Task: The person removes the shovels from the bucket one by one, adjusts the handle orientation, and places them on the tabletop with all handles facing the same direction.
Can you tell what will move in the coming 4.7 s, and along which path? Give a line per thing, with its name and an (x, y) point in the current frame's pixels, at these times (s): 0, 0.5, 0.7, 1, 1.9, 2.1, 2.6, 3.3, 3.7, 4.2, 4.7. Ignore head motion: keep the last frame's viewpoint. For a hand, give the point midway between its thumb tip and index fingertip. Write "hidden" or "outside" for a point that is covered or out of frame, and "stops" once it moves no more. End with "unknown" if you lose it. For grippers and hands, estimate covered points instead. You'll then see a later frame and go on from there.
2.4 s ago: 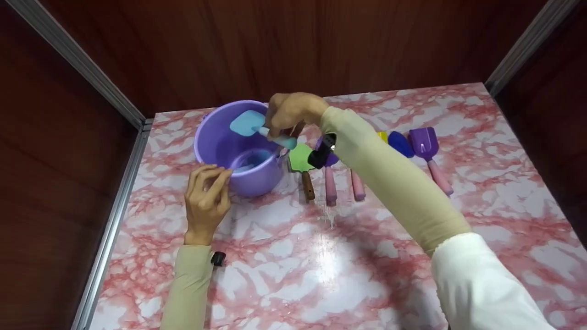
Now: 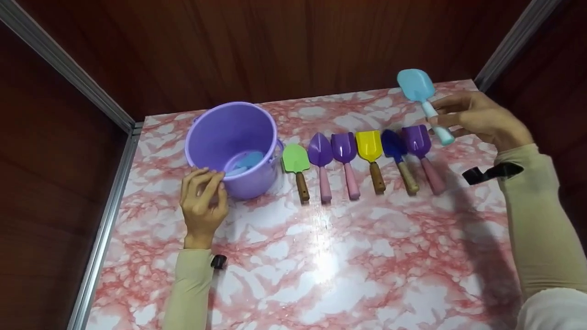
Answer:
light blue square-bladed shovel: hidden (436, 116) (440, 122) (445, 131) (452, 149) (451, 151) stops

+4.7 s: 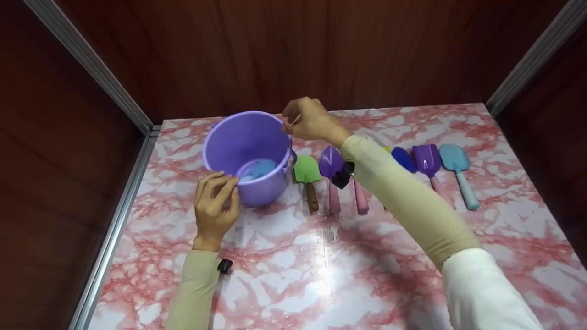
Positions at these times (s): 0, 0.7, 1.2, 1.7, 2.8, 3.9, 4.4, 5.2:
light blue pointed shovel: (257, 174) (257, 174) hidden hidden (256, 169) (254, 161) (251, 146) hidden
right hand: (289, 120) (253, 149) (253, 168) (256, 172) (265, 169) (262, 160) (262, 145) unknown

